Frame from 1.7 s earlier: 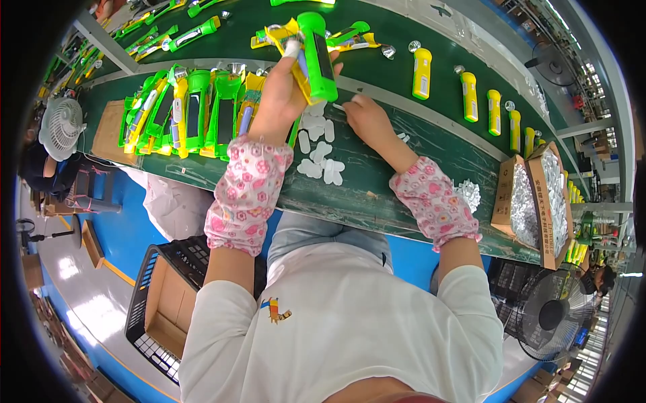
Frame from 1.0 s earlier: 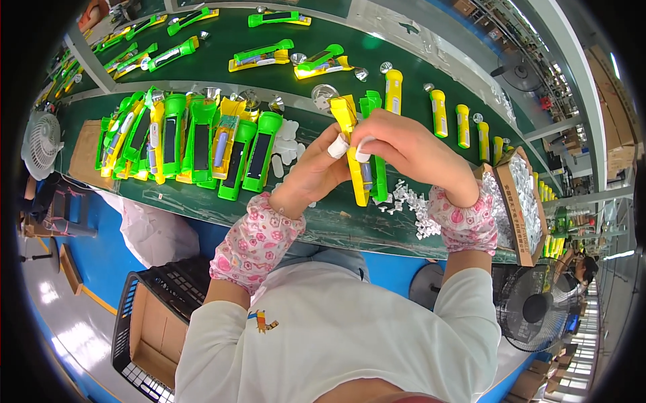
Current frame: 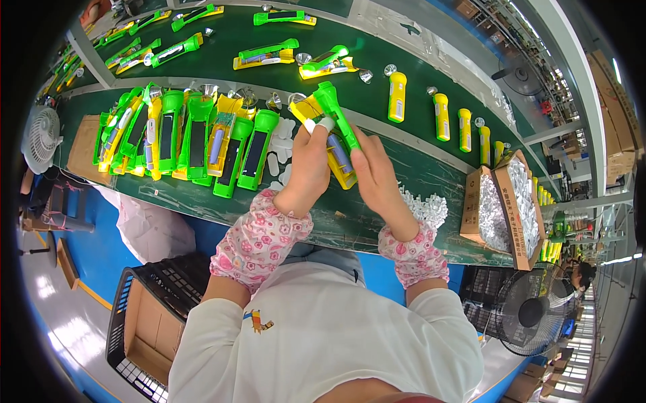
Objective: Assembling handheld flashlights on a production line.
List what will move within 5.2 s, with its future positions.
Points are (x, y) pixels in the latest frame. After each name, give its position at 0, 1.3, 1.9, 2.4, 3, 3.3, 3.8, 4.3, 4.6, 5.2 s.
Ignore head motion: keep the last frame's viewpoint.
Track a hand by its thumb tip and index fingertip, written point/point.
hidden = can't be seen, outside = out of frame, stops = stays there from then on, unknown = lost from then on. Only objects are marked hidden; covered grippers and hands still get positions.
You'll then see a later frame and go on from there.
green and yellow flashlight: (331, 136) (339, 160) (362, 162) (359, 169) (390, 135) (425, 97) (430, 101) (430, 112) stops
green and yellow flashlight: (326, 62) (326, 62) (326, 62) (326, 62) (326, 62) (326, 62) (373, 85) (313, 126) (271, 142) (326, 145)
small white switch button: hidden hidden (367, 171) (354, 165) (376, 123) hidden hidden hidden hidden hidden
left hand: (320, 119)/(329, 112) (297, 138)/(316, 147) (337, 148)/(343, 142) (347, 172)/(345, 149) (375, 125)/(379, 116) (385, 78)/(377, 58) (354, 99)/(352, 78) (304, 115)/(306, 115) (268, 139)/(284, 138) (305, 131)/(330, 132)
right hand: (354, 154)/(353, 127) (349, 203)/(351, 176) (370, 172)/(372, 165) (355, 165)/(369, 153) (371, 161)/(388, 123) (415, 112)/(425, 98) (387, 107)/(402, 89) (339, 145)/(337, 133) (291, 160)/(303, 142) (355, 152)/(352, 128)

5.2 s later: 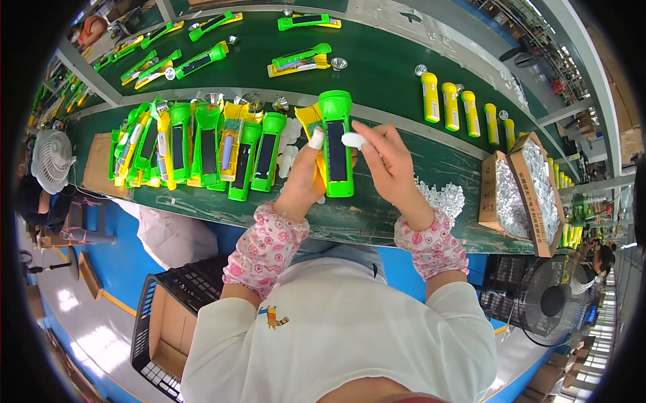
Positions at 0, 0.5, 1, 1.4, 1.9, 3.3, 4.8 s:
green and yellow flashlight: (334, 143) (366, 163) (356, 145) (345, 139) (336, 142) (366, 159) (411, 85)
green and yellow flashlight: (300, 60) (300, 60) (300, 60) (300, 60) (300, 60) (300, 60) (326, 78)
white oval plastic cover: (353, 140) (363, 154) (350, 140) (326, 132) hidden hidden hidden
left hand: (313, 131)/(339, 129) (351, 146)/(372, 130) (340, 134)/(356, 122) (333, 128)/(339, 122) (332, 126)/(342, 125) (358, 150)/(364, 137) (312, 85)/(312, 68)
right hand: (364, 148)/(358, 124) (365, 148)/(369, 129) (364, 171)/(383, 125) (370, 157)/(367, 134) (353, 173)/(352, 140) (384, 150)/(384, 142) (395, 99)/(408, 96)

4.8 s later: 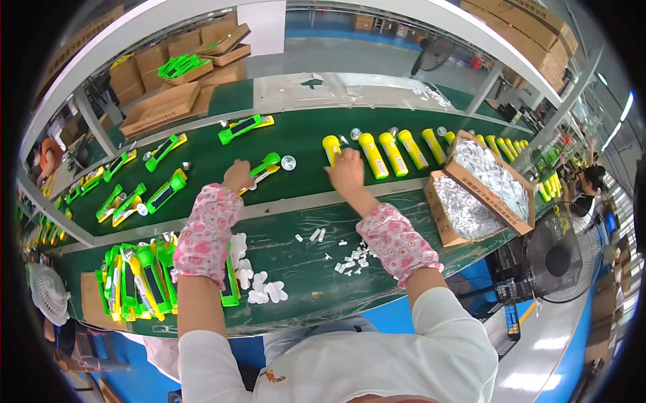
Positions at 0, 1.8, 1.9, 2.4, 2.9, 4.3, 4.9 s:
green and yellow flashlight: (333, 151) (315, 193) stops
green and yellow flashlight: (261, 170) (213, 243) (216, 242) (254, 248) (256, 239) (256, 248) (286, 248)
left hand: (251, 182)/(246, 165) (208, 237)/(227, 225) (202, 235)/(225, 227) (249, 249)/(251, 215) (244, 227)/(258, 210) (245, 234)/(260, 232) (284, 237)/(285, 227)
right hand: (326, 169)/(337, 160) (277, 268)/(268, 264) (280, 262)/(275, 256) (270, 252)/(259, 238) (289, 249)/(286, 220) (321, 252)/(310, 233) (307, 239)/(304, 234)

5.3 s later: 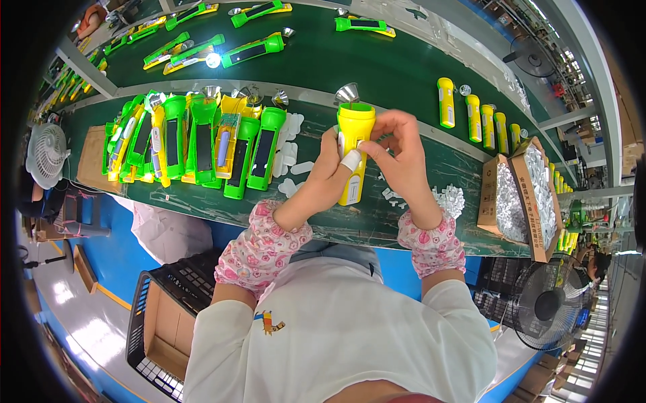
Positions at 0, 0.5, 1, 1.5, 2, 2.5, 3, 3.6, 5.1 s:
green and yellow flashlight: (353, 153) (336, 138) (332, 143) (348, 157) (334, 143) (339, 144) (337, 145) (333, 142) hidden
green and yellow flashlight: (364, 25) (364, 25) (364, 25) (364, 25) (364, 25) (364, 25) (364, 25) (364, 25) (387, 45)
left hand: (355, 156)/(349, 130) (330, 120)/(334, 119) (332, 135)/(339, 123) (353, 154)/(352, 137) (327, 133)/(334, 126) (333, 134)/(335, 124) (334, 132)/(335, 119) (344, 140)/(339, 119) (341, 159)/(344, 149)
right hand: (362, 146)/(372, 122) (347, 181)/(364, 131) (353, 179)/(362, 139) (373, 187)/(372, 160) (361, 164)/(361, 138) (368, 155)/(366, 140) (374, 154)/(363, 136) (365, 166)/(362, 137) (407, 45)/(403, 28)

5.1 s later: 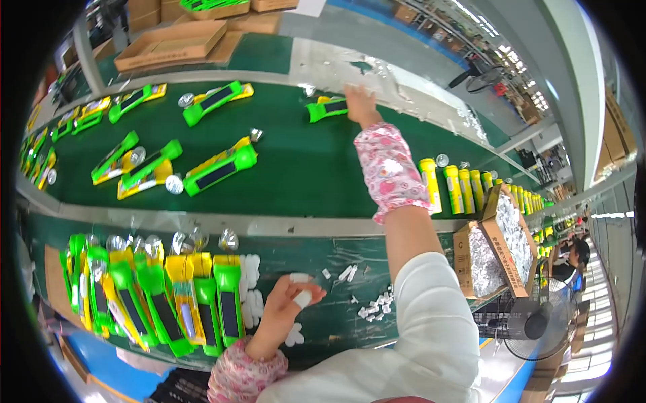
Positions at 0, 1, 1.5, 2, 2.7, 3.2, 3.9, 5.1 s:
green and yellow flashlight: (330, 108) (331, 272) (206, 231) (261, 254) (287, 274) (309, 262) (321, 237) (318, 234)
white oval plastic cover: hidden hidden hidden hidden (298, 301) (292, 323) hidden hidden
left hand: (308, 294)/(308, 280) (238, 292)/(277, 269) (167, 288)/(207, 256) (224, 272)/(261, 259) (269, 285)/(295, 275) (291, 270)/(314, 274) (304, 251)/(331, 253) (313, 252)/(322, 238)
right hand: (353, 108)/(347, 87) (352, 317)/(367, 281) (296, 303)/(288, 290) (309, 312)/(299, 301) (303, 308)/(305, 300) (298, 330)/(297, 318) (334, 284)/(330, 272) (340, 266)/(347, 222)

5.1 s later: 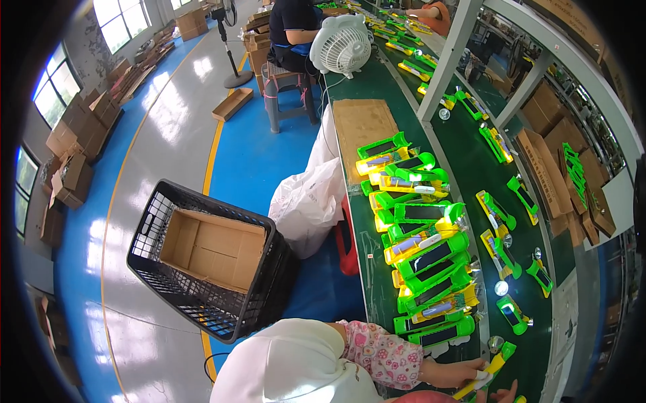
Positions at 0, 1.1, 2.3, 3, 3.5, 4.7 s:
green and yellow flashlight: (487, 371) (517, 366) (525, 337) (529, 342) (525, 340) (501, 378)
white oval plastic cover: hidden hidden hidden (526, 323) (517, 341) hidden
left hand: (488, 374)/(490, 375) (528, 356)/(526, 352) (530, 315)/(535, 319) (534, 328)/(540, 323) (527, 330)/(534, 328) (517, 364)/(512, 375)
right hand: (481, 392)/(511, 383) (508, 400)/(502, 400) (525, 366)/(530, 353) (525, 375)/(528, 359) (509, 372)/(530, 357) outside

